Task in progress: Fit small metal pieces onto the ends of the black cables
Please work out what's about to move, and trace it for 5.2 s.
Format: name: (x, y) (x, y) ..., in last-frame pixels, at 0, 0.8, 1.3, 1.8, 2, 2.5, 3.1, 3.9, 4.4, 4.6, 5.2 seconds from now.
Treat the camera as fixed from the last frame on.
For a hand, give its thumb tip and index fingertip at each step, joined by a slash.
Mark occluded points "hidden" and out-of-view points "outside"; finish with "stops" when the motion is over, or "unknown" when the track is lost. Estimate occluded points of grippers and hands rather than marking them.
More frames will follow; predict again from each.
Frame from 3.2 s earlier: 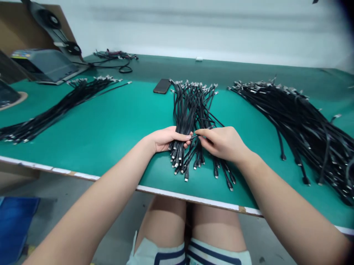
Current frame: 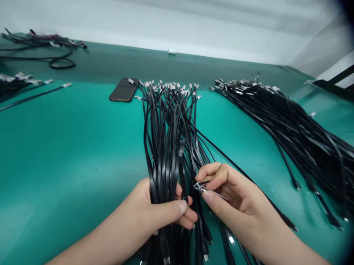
metal nail clipper: (208, 191) (200, 191) (200, 195) (201, 196) (201, 196) (201, 196) (202, 195) (202, 195) (204, 194) (204, 194) (203, 199)
bundle of flat black cables: (164, 158) (166, 165) stops
flat black cable: (182, 146) (190, 145) (193, 144) (201, 147) (202, 148) (201, 147) (200, 152) (191, 149) (189, 150) (187, 150) (191, 149)
left hand: (195, 202)/(183, 197) (190, 202)/(188, 201) (193, 202)/(189, 204) (192, 201)/(189, 205) (193, 201)/(189, 204) (192, 202)/(189, 203) (192, 203)/(187, 198) (197, 202)/(188, 198) (197, 201)/(192, 197) (195, 201)/(194, 201) (195, 205)/(192, 201)
right hand: (206, 189)/(211, 193) (196, 197)/(187, 195) (193, 198)/(185, 212) (194, 200)/(186, 216) (195, 201)/(188, 215) (196, 197)/(191, 215) (207, 197)/(196, 198) (209, 196)/(196, 198) (210, 193)/(198, 198) (210, 194)/(199, 199) (211, 199)/(199, 210)

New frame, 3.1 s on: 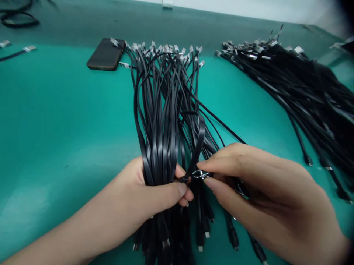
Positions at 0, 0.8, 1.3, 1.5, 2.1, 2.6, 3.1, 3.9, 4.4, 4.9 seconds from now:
metal nail clipper: (205, 174) (205, 175) (207, 173) (207, 173) (206, 179) (200, 180) stops
flat black cable: (202, 125) (192, 122) (188, 123) (187, 122) (191, 122) (198, 128) (201, 130) (202, 131) (205, 134) (208, 134)
left hand: (191, 183)/(186, 178) (198, 182)/(187, 178) (197, 181)/(192, 176) (195, 181)/(194, 181) (195, 185)/(191, 181) (192, 185)/(192, 181) (193, 186)/(194, 183) (192, 185)/(194, 181) (192, 185)/(195, 190) (192, 186)/(195, 191)
right hand: (210, 177)/(196, 178) (212, 176)/(197, 178) (214, 172)/(199, 178) (214, 173)/(200, 179) (215, 178)/(201, 192) (205, 182)/(191, 185) (207, 182)/(194, 190) (206, 182)/(193, 192) (207, 180)/(195, 191) (211, 180)/(195, 188)

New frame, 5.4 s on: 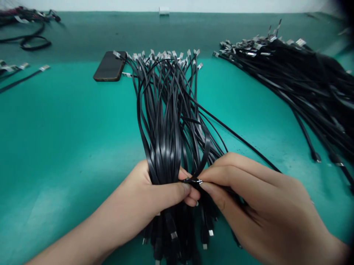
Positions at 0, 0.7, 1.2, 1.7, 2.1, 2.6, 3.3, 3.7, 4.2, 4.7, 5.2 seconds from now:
metal nail clipper: (200, 181) (209, 161) (212, 158) (253, 136) (253, 132) (238, 139) (253, 174) (221, 152) (208, 165) (202, 166) (203, 171)
bundle of flat black cables: (164, 146) (162, 146) (158, 150) (157, 146) (157, 142) (157, 140) (158, 143) (161, 142) (162, 145) stops
flat black cable: (207, 137) (202, 126) (185, 114) (183, 120) (182, 121) (212, 148) (212, 139) (176, 118) (175, 121) (175, 124) (167, 123)
left hand: (194, 186)/(196, 191) (196, 184)/(192, 182) (194, 177)/(190, 179) (194, 179)/(182, 175) (189, 175)/(178, 173) (191, 174)/(177, 173) (191, 171)/(186, 168) (205, 180)/(198, 180) (198, 179)/(196, 190) (199, 180)/(196, 198) (196, 178)/(195, 196)
right hand: (212, 180)/(197, 188) (211, 162)/(202, 160) (216, 158)/(204, 157) (248, 118)/(261, 134) (251, 117)/(250, 131) (239, 124)/(244, 130) unknown

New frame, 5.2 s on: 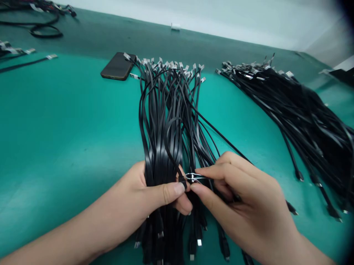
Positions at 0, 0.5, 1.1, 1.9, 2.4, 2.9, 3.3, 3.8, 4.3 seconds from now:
metal nail clipper: (197, 177) (198, 179) (198, 181) (198, 182) (201, 175) (196, 195) (317, 133) (192, 238) (200, 174)
flat black cable: (169, 125) (189, 125) (196, 127) (194, 126) (191, 124) (212, 138) (217, 150) stops
left hand: (191, 183)/(187, 201) (191, 183)/(187, 192) (192, 184)/(184, 192) (194, 191)/(182, 191) (194, 183)/(182, 189) (199, 191)/(185, 191) (184, 187)/(190, 174) (194, 198)/(187, 169) (196, 213)/(184, 184)
right hand: (196, 179)/(194, 180) (192, 178)/(194, 195) (190, 180)/(193, 196) (191, 179)/(199, 201) (198, 174)/(205, 194) (194, 189)/(191, 198) (307, 139)/(295, 142) (191, 246)/(190, 249) (199, 177)/(192, 179)

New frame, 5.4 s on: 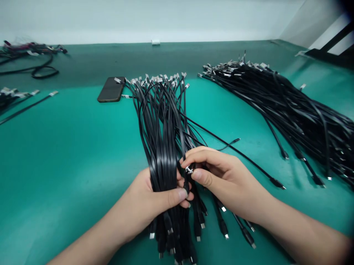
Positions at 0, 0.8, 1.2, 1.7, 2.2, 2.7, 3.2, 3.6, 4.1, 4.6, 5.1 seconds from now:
metal nail clipper: (191, 170) (195, 181) (194, 181) (196, 183) (208, 159) (196, 181) (195, 180) (194, 182) (194, 184) (195, 180) (198, 168)
flat black cable: (182, 140) (181, 143) (180, 144) (180, 145) (179, 144) (178, 144) (178, 145) (180, 145) (180, 145) (180, 144) (178, 146)
left hand: (193, 192)/(185, 187) (190, 191)/(178, 188) (190, 192)/(180, 187) (190, 192)/(180, 187) (189, 191)/(177, 187) (190, 188)/(179, 185) (189, 190)/(180, 186) (190, 192)/(182, 184) (190, 191)/(183, 186) (188, 192)/(182, 186) (190, 185)/(181, 185)
right hand: (190, 170)/(185, 170) (191, 182)/(195, 193) (190, 182)/(193, 192) (190, 184)/(196, 197) (203, 163)/(201, 168) (197, 178)/(199, 189) (195, 180)/(193, 189) (194, 181)/(194, 192) (194, 182)/(195, 197) (196, 178)/(196, 191) (200, 169)/(193, 174)

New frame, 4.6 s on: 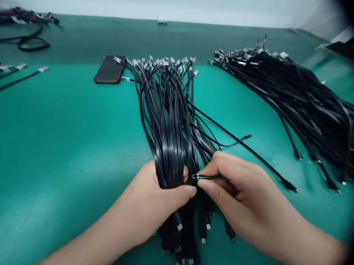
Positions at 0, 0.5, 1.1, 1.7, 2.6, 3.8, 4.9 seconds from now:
metal nail clipper: (204, 177) (210, 164) (220, 190) (222, 203) (214, 194) (221, 155) (205, 165)
bundle of flat black cables: (169, 147) (168, 147) (164, 142) (165, 142) (164, 141) (163, 148) (162, 143)
flat black cable: (189, 136) (187, 138) (190, 135) (193, 134) (182, 135) hidden hidden
left hand: (196, 189)/(189, 182) (199, 182)/(188, 181) (192, 178)/(181, 176) (189, 181)/(182, 178) (192, 179)/(188, 164) (205, 184)/(188, 172) (193, 171)/(184, 172)
right hand: (205, 175)/(205, 189) (212, 165)/(203, 171) (196, 180)/(193, 182) (202, 183)/(193, 193) (187, 189)/(187, 192) (192, 148)/(193, 149) (205, 170)/(200, 165)

